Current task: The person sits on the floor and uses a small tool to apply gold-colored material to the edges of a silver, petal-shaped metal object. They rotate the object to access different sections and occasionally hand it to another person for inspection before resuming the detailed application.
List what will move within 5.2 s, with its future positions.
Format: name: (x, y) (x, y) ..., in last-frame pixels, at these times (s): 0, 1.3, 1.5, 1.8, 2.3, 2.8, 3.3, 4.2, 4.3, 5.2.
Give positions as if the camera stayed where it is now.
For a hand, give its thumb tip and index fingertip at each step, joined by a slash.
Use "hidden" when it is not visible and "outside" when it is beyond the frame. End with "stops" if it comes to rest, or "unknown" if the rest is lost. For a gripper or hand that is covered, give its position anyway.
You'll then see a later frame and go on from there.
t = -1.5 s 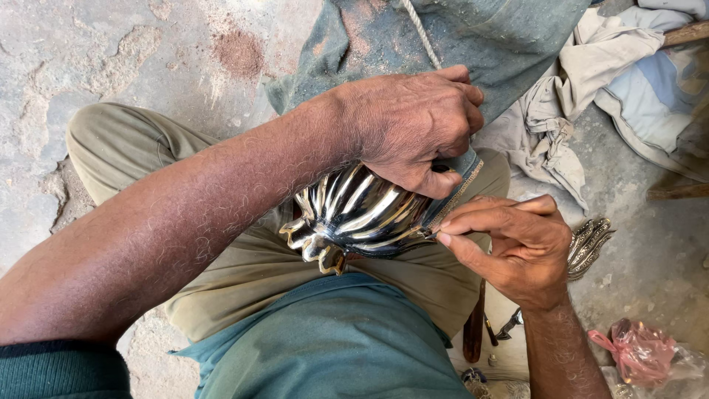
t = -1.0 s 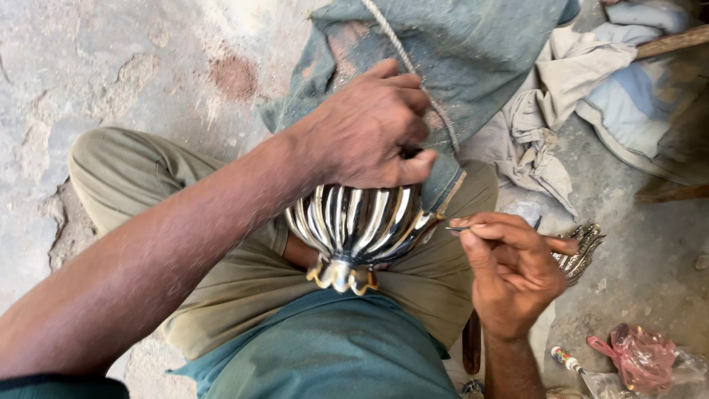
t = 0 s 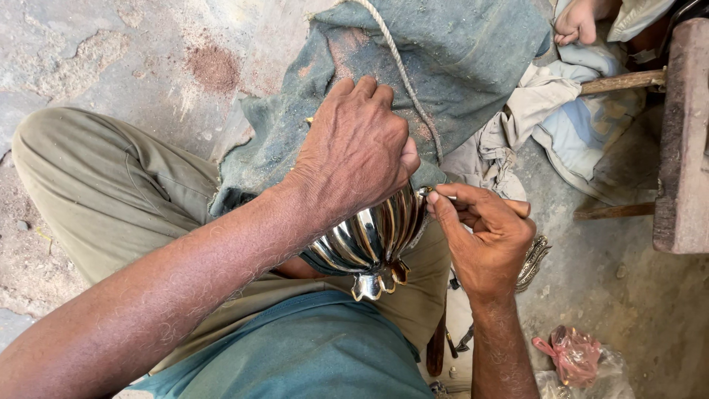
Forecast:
thin wooden-handled pointed tool: (474, 202) (473, 234) (472, 239) (470, 249) (461, 263) (475, 234) (477, 206) (474, 226) (472, 229) (462, 262)
left hand: (407, 142)/(371, 146) (411, 137)/(369, 137) (409, 138)/(368, 138) (410, 138)/(370, 138) (411, 139)/(371, 133) (410, 139)/(365, 140) (409, 137)/(362, 140) (408, 138)/(365, 135) (408, 138)/(364, 136) (414, 138)/(372, 130)
right hand: (436, 198)/(442, 184) (435, 226)/(447, 218) (432, 230)/(443, 224) (431, 236)/(443, 230) (425, 249)/(436, 247) (445, 223)/(455, 216) (443, 197)/(450, 189) (440, 219)/(451, 211) (436, 220)/(447, 215) (429, 248)/(442, 246)

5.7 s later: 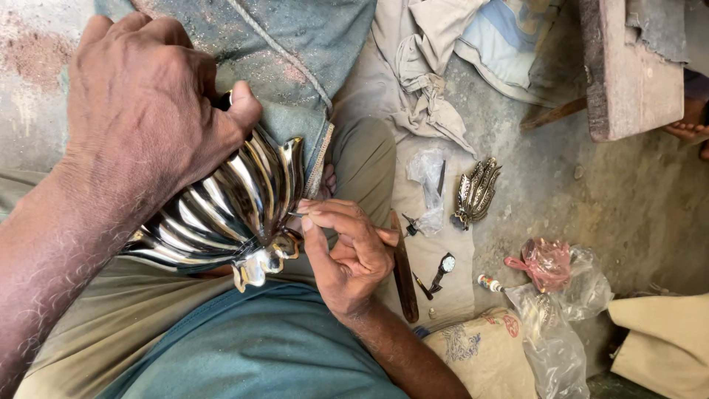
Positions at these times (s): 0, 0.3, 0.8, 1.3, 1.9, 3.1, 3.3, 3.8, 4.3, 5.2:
smooth silver lotus-shaped metal piece: (219, 202) (219, 196) (214, 192) (208, 189) (214, 192) (217, 188) (215, 189) (205, 194) (176, 191) (226, 192)
thin wooden-handled pointed tool: (343, 225) (347, 216) (367, 210) (361, 212) (412, 209) (486, 210) (505, 216) (504, 203) (514, 195) (400, 242)
engraved lotus-shaped metal piece: (475, 192) (475, 192) (475, 192) (475, 192) (475, 192) (472, 190) (471, 195) (468, 196) (466, 188) (493, 182)
left hand: (239, 93)/(197, 97) (222, 95)/(194, 88) (228, 90)/(192, 90) (223, 84)/(193, 85) (227, 89)/(194, 90) (231, 83)/(200, 86) (230, 81)/(198, 84) (219, 88)/(190, 95) (197, 77)/(167, 99) (227, 76)/(196, 91)
right hand: (305, 220)/(315, 215) (313, 216)/(322, 206) (340, 211)/(346, 200) (334, 212)/(341, 202) (385, 202)/(390, 196) (455, 206)/(485, 204) (490, 199)/(511, 212) (476, 183)/(502, 192) (484, 189)/(512, 185) (340, 221)/(385, 225)

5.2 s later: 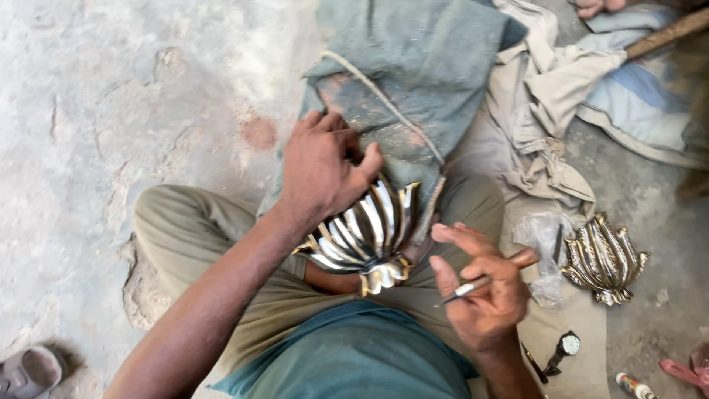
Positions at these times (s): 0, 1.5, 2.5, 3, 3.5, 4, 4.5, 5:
smooth silver lotus-shaped metal piece: (359, 225) (388, 191) (374, 198) (373, 192) (371, 193) (369, 193) (370, 193) (377, 198)
thin wooden-handled pointed tool: (485, 280) (493, 172) (477, 168) (469, 144) (443, 131) (439, 125) (440, 130) (445, 152)
left hand: (373, 153)/(353, 161) (385, 164)/(361, 125) (409, 134)/(376, 133) (399, 123)/(372, 130) stops
right hand: (436, 256)/(472, 263) (458, 159)/(479, 162) (443, 174)/(454, 153) (435, 156)/(443, 138) (413, 149)/(414, 133) (411, 144)/(409, 129) (411, 148)/(408, 134) (419, 160)/(418, 148)

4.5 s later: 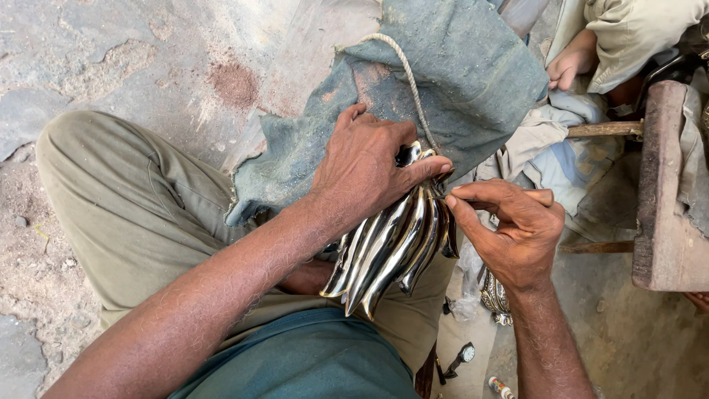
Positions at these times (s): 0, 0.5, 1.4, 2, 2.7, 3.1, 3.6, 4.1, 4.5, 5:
smooth silver lotus-shaped metal piece: (388, 229) (389, 234) (395, 232) (401, 232) (400, 227) (401, 228) (402, 224) (402, 223) (391, 222) (394, 222)
thin wooden-handled pointed tool: (495, 197) (495, 223) (493, 227) (491, 233) (487, 246) (482, 263) (472, 284) (468, 294) (482, 266) (455, 270)
left hand: (449, 170)/(407, 151) (444, 167)/(400, 153) (442, 162)/(398, 152) (438, 158)/(397, 144) (439, 151)/(395, 140) (435, 151)/(394, 144) (438, 148)/(395, 139) (437, 146)/(396, 138) (446, 154)/(401, 134) (445, 155)/(404, 133)
right hand: (452, 200)/(458, 186) (458, 216)/(467, 207) (453, 221)/(461, 212) (451, 220)/(459, 211) (450, 232)/(459, 227) (443, 250)/(451, 243) (433, 268)/(440, 262) (431, 281)/(435, 276) (444, 271)/(450, 263) (414, 277)/(412, 267)

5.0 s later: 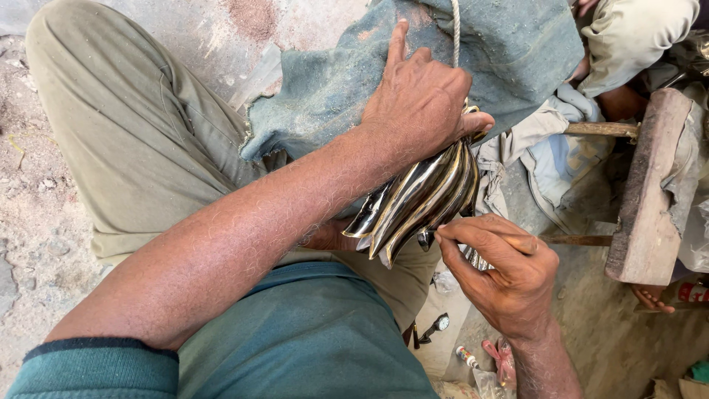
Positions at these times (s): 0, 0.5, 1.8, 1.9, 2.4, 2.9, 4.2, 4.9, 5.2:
thin wooden-handled pointed tool: (487, 238) (488, 237) (534, 194) (535, 188) (537, 199) (539, 226) (543, 184) (534, 168) (536, 171)
left hand: (488, 127)/(449, 97) (488, 123)/(446, 95) (489, 133)/(442, 111) (489, 135)/(442, 111) (487, 134)/(442, 112) (485, 140)/(440, 115) (492, 130)/(447, 104) (488, 125)/(442, 104) (486, 124)/(439, 106)
right hand: (441, 240)/(444, 229) (444, 243)/(446, 231) (491, 186)/(508, 174) (492, 185)/(506, 173) (491, 196)/(507, 185) (512, 220)/(535, 211) (497, 179)/(514, 168) (490, 165)/(501, 154) (489, 168)/(501, 159)

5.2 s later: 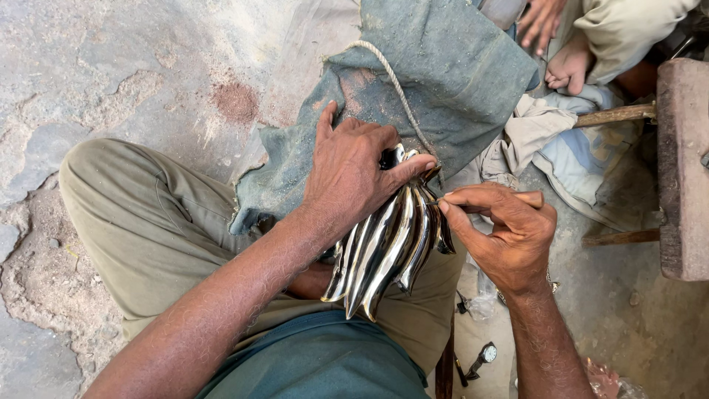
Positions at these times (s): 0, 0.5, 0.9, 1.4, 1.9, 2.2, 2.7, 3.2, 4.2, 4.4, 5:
thin wooden-handled pointed tool: (487, 199) (485, 212) (483, 233) (486, 225) (483, 224) (483, 230) (483, 260) (480, 250) (473, 274) (471, 276) (469, 283)
left hand: (431, 166)/(390, 157) (429, 165)/(387, 155) (426, 162)/(386, 153) (425, 156)/(382, 154) (421, 155)/(382, 154) stops
right hand: (445, 206)/(451, 196) (445, 216)/(450, 207) (443, 228)/(450, 220) (447, 217)/(455, 208) (444, 220)/(451, 211) (443, 224)/(449, 218) (449, 248)/(459, 243) (444, 237)/(451, 229) (434, 261)/(444, 258) (434, 264)/(442, 261) (432, 272)/(439, 268)

